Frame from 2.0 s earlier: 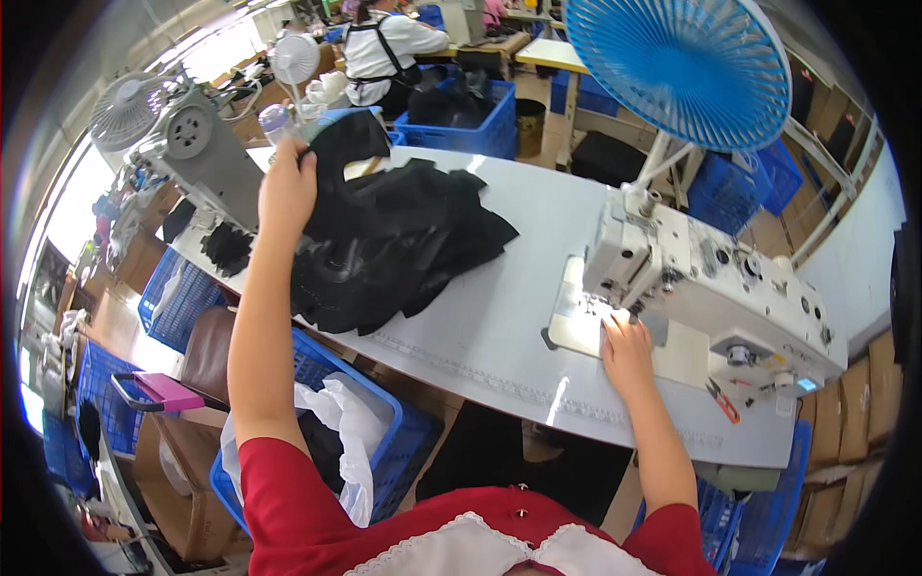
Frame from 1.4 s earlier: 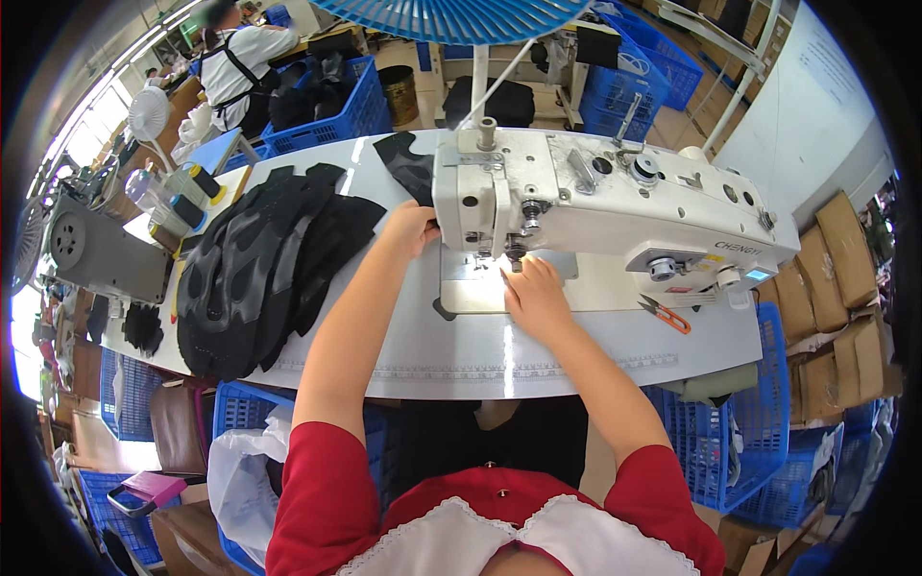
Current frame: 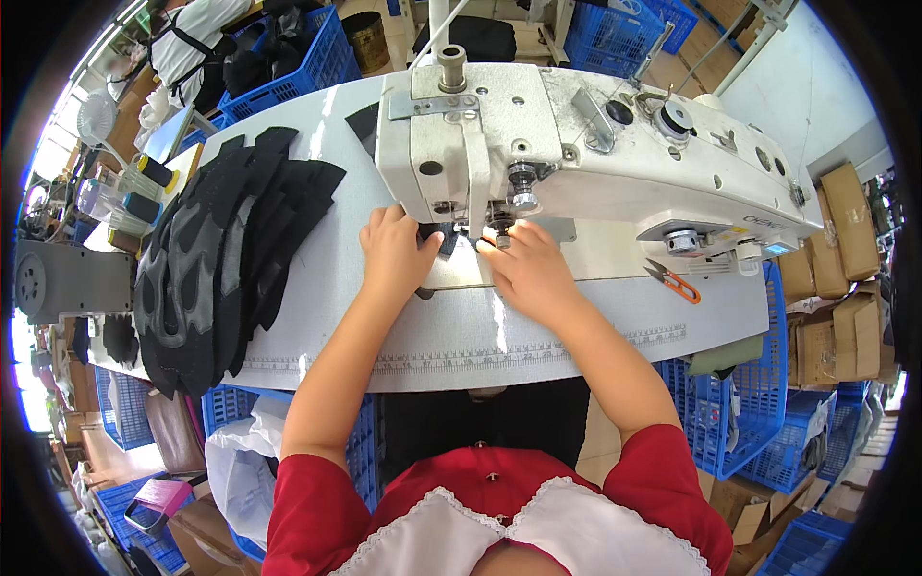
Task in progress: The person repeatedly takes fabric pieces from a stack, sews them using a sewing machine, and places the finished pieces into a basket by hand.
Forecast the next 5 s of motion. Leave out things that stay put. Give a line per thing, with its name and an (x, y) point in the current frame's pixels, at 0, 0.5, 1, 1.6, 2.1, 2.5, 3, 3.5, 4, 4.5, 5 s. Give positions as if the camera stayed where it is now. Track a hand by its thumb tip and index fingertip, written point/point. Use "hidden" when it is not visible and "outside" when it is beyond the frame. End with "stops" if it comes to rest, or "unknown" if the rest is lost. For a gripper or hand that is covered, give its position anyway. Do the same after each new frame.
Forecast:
black fabric shoe upper: (436, 235) (431, 234) (435, 236) (438, 234) (432, 232) (367, 123) (367, 122) (372, 126) (395, 92) (422, 55) (388, 174)
left hand: (435, 240)/(421, 236) (437, 236)/(430, 221) (441, 239)/(437, 223) (445, 241)/(437, 231) (441, 238)/(438, 224) (435, 226)/(434, 212) (439, 227)/(436, 213) (441, 225)/(438, 211) (424, 185)/(429, 174) (393, 11)/(407, 5) (385, 163)/(361, 134)
right hand: (498, 267)/(490, 255) (499, 264)/(497, 256) (496, 266)/(495, 260) (490, 268)/(484, 257) (490, 269)/(492, 263) (488, 264)/(495, 259) (487, 261)/(497, 261) (488, 262)/(498, 261) (493, 260)/(500, 254) (520, 192)/(522, 182) (537, 176)/(531, 166)

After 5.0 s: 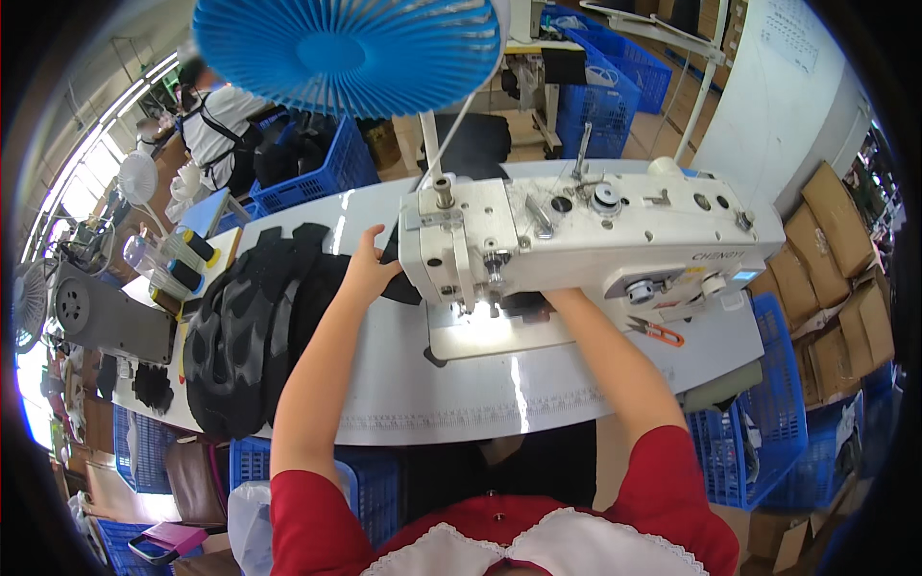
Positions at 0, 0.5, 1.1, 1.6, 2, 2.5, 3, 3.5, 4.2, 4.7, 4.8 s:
black fabric shoe upper: (408, 266) (439, 321) (423, 304) (421, 308) (417, 303) (415, 303) (414, 300) (413, 298) (410, 287) stops
left hand: (405, 257)/(384, 232) (428, 360)/(460, 349) (453, 357)/(462, 336) (454, 359)/(464, 336) (454, 350)/(463, 328) (454, 348)/(462, 327) (456, 348)/(460, 328) (455, 343)/(463, 324) (455, 334)/(459, 325) (449, 328)/(453, 320) (449, 328)/(450, 321)
right hand: (530, 260)/(526, 253) (529, 332)/(502, 320) (497, 348)/(495, 341) (495, 350)/(488, 337) (496, 339)/(488, 328) (497, 338)/(487, 328) (496, 338)/(485, 326) (497, 338)/(486, 325) (500, 336)/(488, 328) (500, 333)/(495, 329) (501, 332)/(496, 330)

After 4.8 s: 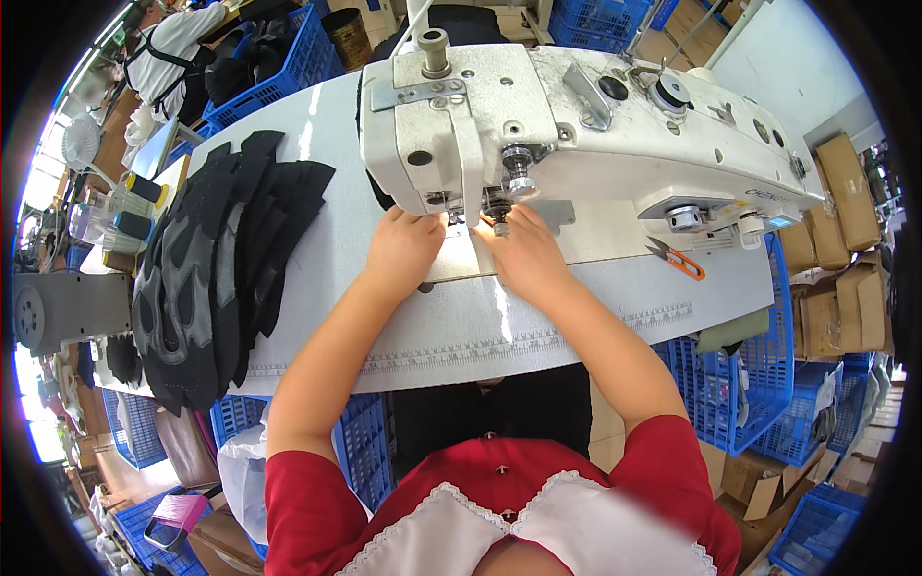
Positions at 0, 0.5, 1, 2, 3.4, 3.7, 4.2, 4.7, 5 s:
black fabric shoe upper: (379, 190) (380, 192) (379, 193) (326, 173) (288, 499) (288, 499) hidden hidden hidden
black fabric shoe upper: (186, 275) (186, 275) (186, 275) (186, 275) (186, 275) (193, 296) (146, 183) (341, 94) (371, 138)
left hand: (432, 241)/(433, 233) (427, 227)/(424, 230) (427, 227)/(424, 230) (390, 272)/(386, 255) (153, 396)/(170, 393) (162, 368)/(162, 378) (106, 179)/(102, 177) (378, 112)/(374, 108) (429, 164)/(429, 151)
right hand: (496, 246)/(490, 243) (492, 240)/(488, 237) (492, 242)/(491, 239) (501, 240)/(497, 227) (514, 233)/(490, 207) (508, 240)/(487, 217) (492, 236)/(479, 218) (485, 241)/(488, 234) (490, 235)/(501, 228)

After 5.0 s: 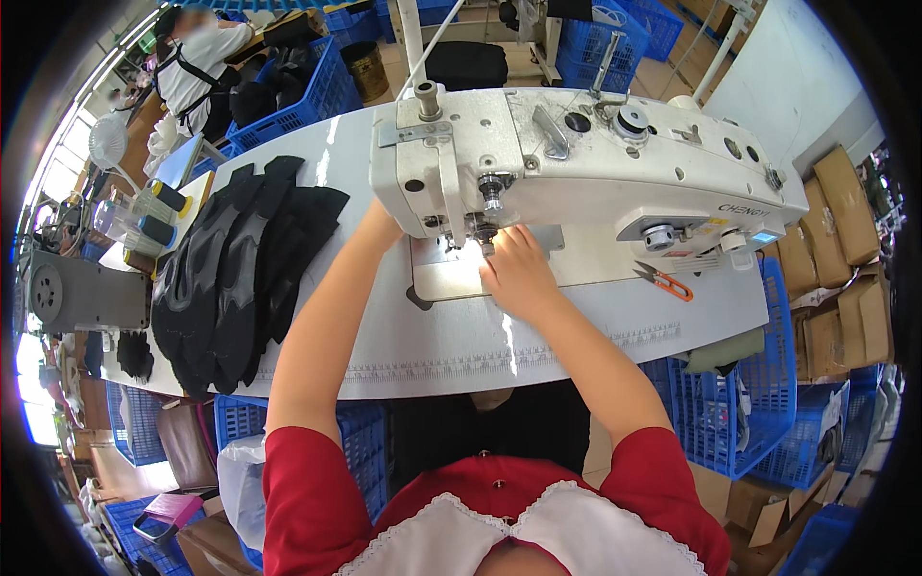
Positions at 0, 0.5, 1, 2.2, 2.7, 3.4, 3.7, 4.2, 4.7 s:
black fabric shoe upper: (378, 171) (428, 253) (428, 256) (427, 253) (427, 252) (427, 250) (357, 145) stops
left hand: (428, 196)/(429, 185) (428, 249)/(419, 235) (430, 264)/(410, 256) (436, 258)/(429, 242) (434, 258)/(429, 243) (436, 255)/(430, 237) (434, 246)/(429, 228) stops
right hand: (483, 262)/(493, 256) (492, 273)/(485, 258) (490, 281)/(479, 269) (485, 278)/(476, 268) (485, 278)/(477, 268) (484, 276)/(482, 267) stops

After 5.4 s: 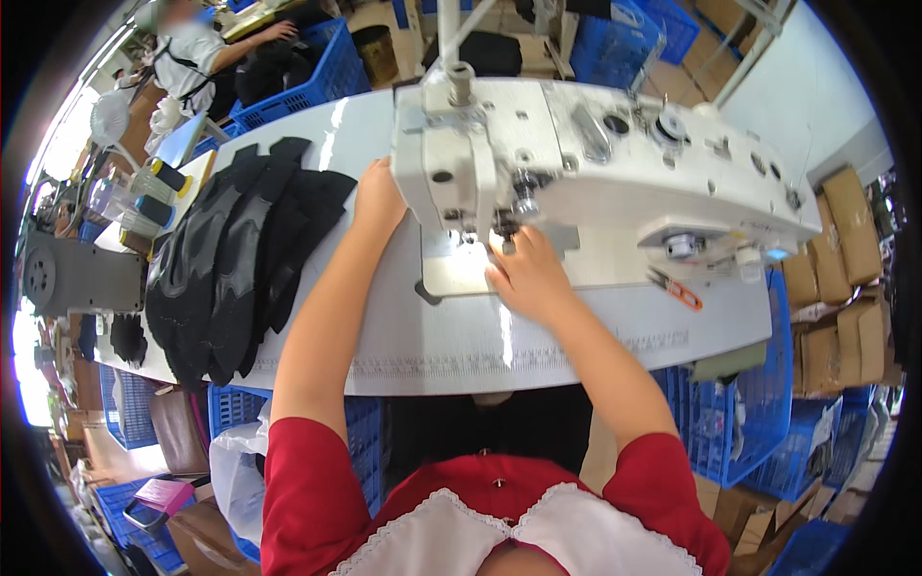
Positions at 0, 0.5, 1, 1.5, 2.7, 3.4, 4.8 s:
black fabric shoe upper: (431, 91) (462, 63) (438, 123) (439, 257) (432, 241) (427, 233) (422, 231)
left hand: (415, 175)/(419, 164) (437, 30)/(444, 33) (418, 162)/(396, 132) (401, 280)/(428, 251) (452, 296)/(467, 274) (458, 284)/(470, 263) (459, 280)/(470, 261)
right hand: (496, 271)/(502, 257) (548, 205)/(551, 190) (532, 186)/(530, 167) (560, 258)/(544, 241) (508, 290)/(501, 274) (509, 277)/(507, 272) (512, 277)/(506, 269)

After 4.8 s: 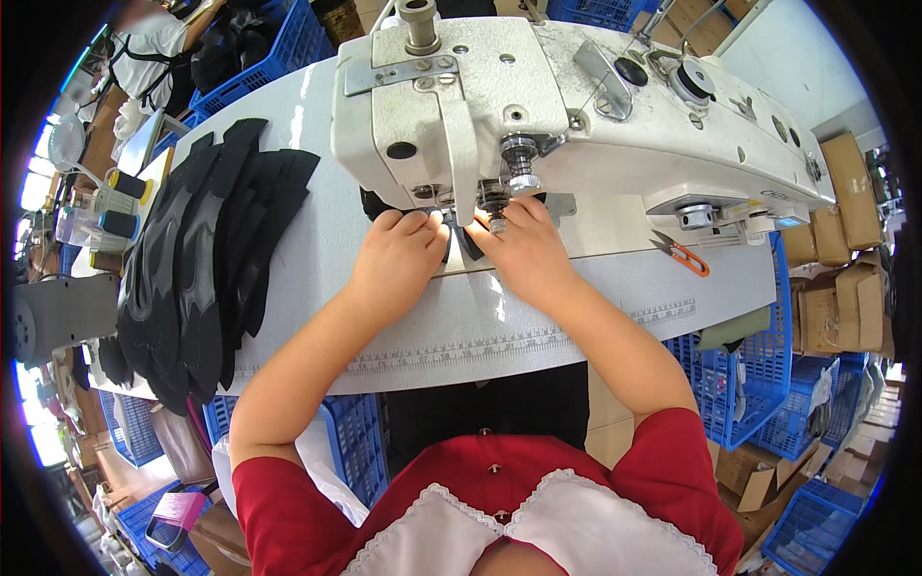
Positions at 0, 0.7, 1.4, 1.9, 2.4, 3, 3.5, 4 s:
left hand: (430, 257)/(440, 233) (429, 248)/(439, 234) (425, 241)/(432, 226) (418, 233)/(422, 223) (417, 225)/(414, 225) stops
right hand: (491, 246)/(483, 238) (493, 243)/(478, 234) (492, 242)/(483, 234) (494, 238)/(490, 232) (490, 234)/(483, 224) (489, 234)/(480, 217) stops

